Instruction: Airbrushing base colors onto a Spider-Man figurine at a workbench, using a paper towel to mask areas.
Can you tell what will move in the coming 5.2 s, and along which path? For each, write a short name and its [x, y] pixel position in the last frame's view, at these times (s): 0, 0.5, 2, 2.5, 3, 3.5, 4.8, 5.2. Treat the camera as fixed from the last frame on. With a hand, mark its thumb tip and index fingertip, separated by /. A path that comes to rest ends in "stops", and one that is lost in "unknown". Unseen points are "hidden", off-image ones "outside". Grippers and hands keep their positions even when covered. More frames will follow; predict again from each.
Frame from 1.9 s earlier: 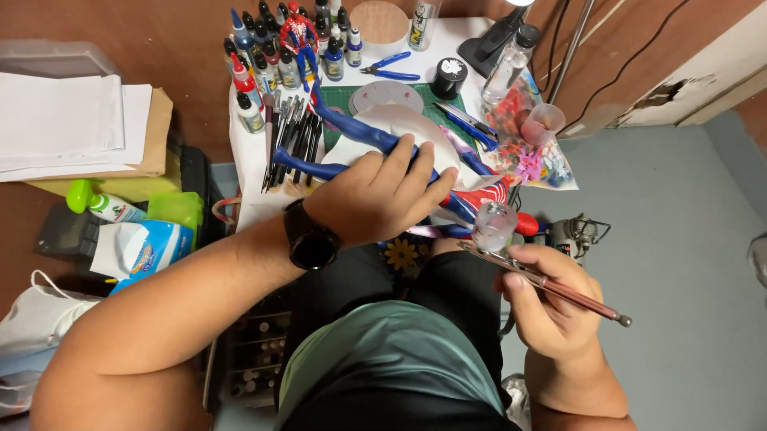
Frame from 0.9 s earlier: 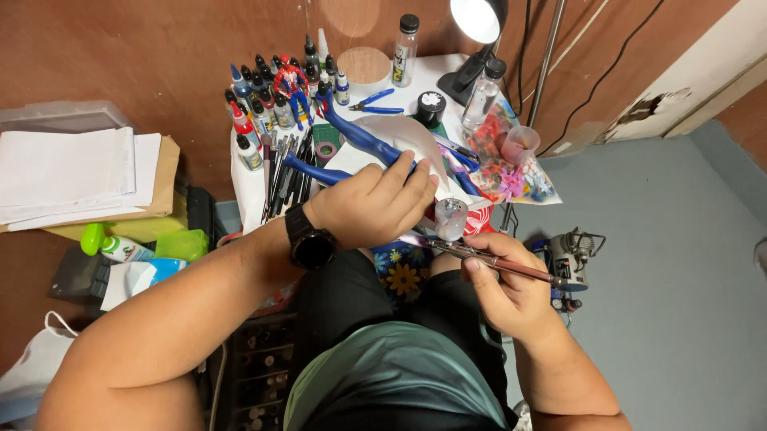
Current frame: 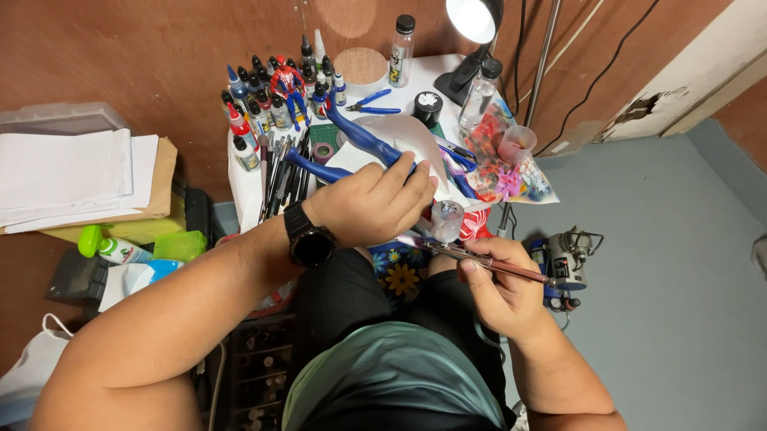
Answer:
large Spider-Man figurine: [407, 182] [405, 181] [407, 184] [408, 184] [405, 184] [406, 184] [404, 189] [375, 155]
white paper towel: [398, 139] [395, 138] [396, 140] [398, 139] [395, 138] [396, 139] [385, 136] [338, 108]
airbrush with clear paint cup: [477, 259] [476, 261] [468, 264] [469, 264] [471, 266] [466, 265] [471, 268] [496, 302]
left hand: [425, 199]/[431, 180] [422, 199]/[431, 180] [422, 205]/[428, 183] [424, 202]/[431, 183] [421, 200]/[431, 182] [422, 200]/[429, 184] [405, 190]/[418, 175] [352, 140]/[369, 133]
right hand: [462, 260]/[466, 245] [459, 263]/[464, 248] [459, 269]/[465, 253] [453, 269]/[458, 254] [457, 269]/[462, 255] [452, 269]/[457, 255] [457, 268]/[461, 261] [481, 302]/[487, 300]

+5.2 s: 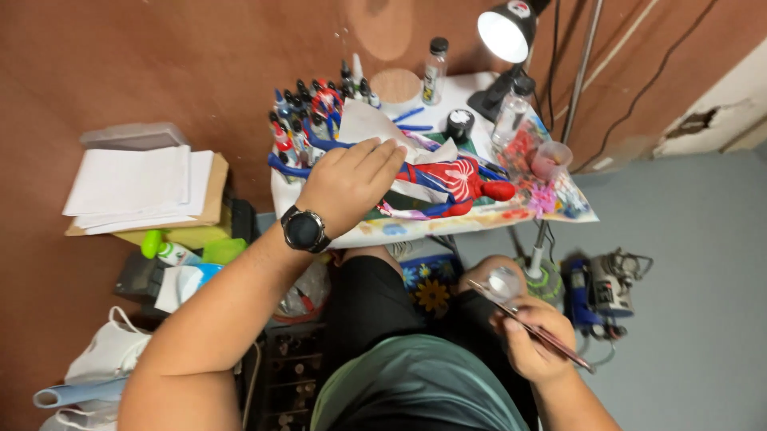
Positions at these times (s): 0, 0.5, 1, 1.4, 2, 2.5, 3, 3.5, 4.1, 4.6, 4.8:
large Spider-Man figurine: [405, 172] [342, 124] [320, 156] [320, 163] [344, 186] [390, 184] [455, 187] [467, 198] [482, 204] stops
white paper towel: [372, 129] [346, 162] [336, 181] [334, 182] [355, 203] [389, 215] [438, 226] [458, 234] [470, 241] stops
airbrush with clear paint cup: [525, 321] [541, 313] [530, 309] [530, 314] [538, 319] [547, 320] [518, 283] [512, 276] stops
left hand: [384, 158]/[400, 151] [351, 178]/[338, 171] [341, 186]/[334, 156] [338, 182]/[334, 161] [350, 210]/[353, 181] [397, 227]/[384, 206] [449, 239]/[432, 232] [462, 246]/[451, 241] [474, 252]/[461, 237] stops
right hand: [509, 321]/[515, 318] [530, 306]/[529, 304] [519, 308]/[519, 302] [520, 309]/[518, 306] [527, 316]/[532, 313] [536, 319]/[543, 304] [504, 276]/[519, 258] [500, 264]/[513, 250] [503, 270]/[516, 257] [503, 272]/[517, 262] [501, 273]/[514, 264]

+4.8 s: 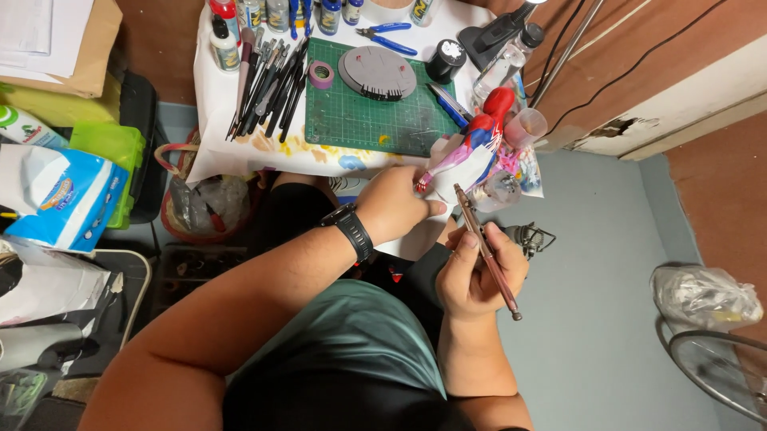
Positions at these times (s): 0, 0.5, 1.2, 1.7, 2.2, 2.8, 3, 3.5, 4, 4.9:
large Spider-Man figurine: [465, 156] [464, 156] [464, 157] [464, 158] [463, 159] [460, 164] [453, 166] [392, 170] [391, 181] [394, 182]
white paper towel: [441, 194] [441, 195] [439, 195] [441, 196] [440, 198] [438, 201] [434, 199] [387, 193] [388, 198] [391, 199]
airbrush with clear paint cup: [482, 243] [482, 243] [471, 246] [483, 243] [486, 239] [485, 240] [497, 254] [497, 260] [506, 265] [502, 258]
left hand: [449, 207]/[430, 182] [446, 208]/[428, 183] [444, 209]/[429, 197] [448, 211]/[430, 188] [449, 211]/[431, 196] [447, 214]/[432, 198] [444, 211]/[433, 195] [409, 205]/[389, 192] [398, 211]/[398, 194] [400, 213]/[400, 196]
right hand: [473, 235]/[490, 228] [473, 235]/[491, 229] [459, 237]/[476, 230] [475, 236]/[493, 228] [478, 232]/[491, 233] [476, 235]/[489, 229] [489, 249]/[502, 246] [486, 251]/[503, 238] [496, 254]/[512, 239] [489, 246]/[504, 235]

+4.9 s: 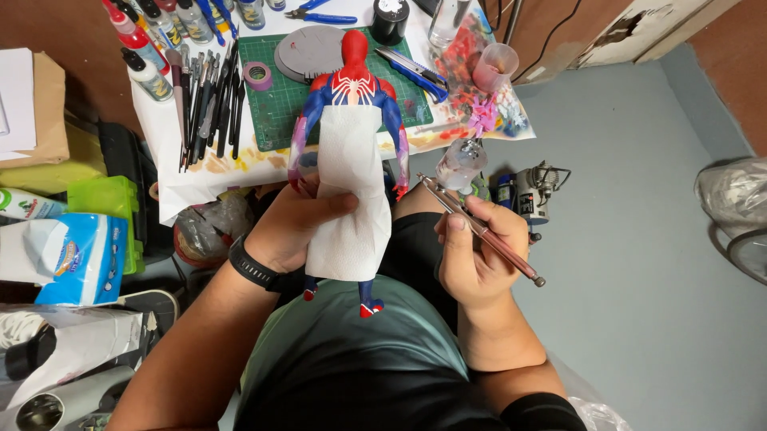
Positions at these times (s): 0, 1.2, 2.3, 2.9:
right hand: [459, 215]/[472, 200] [457, 215]/[473, 201] [453, 218]/[467, 213] [452, 222]/[463, 214]

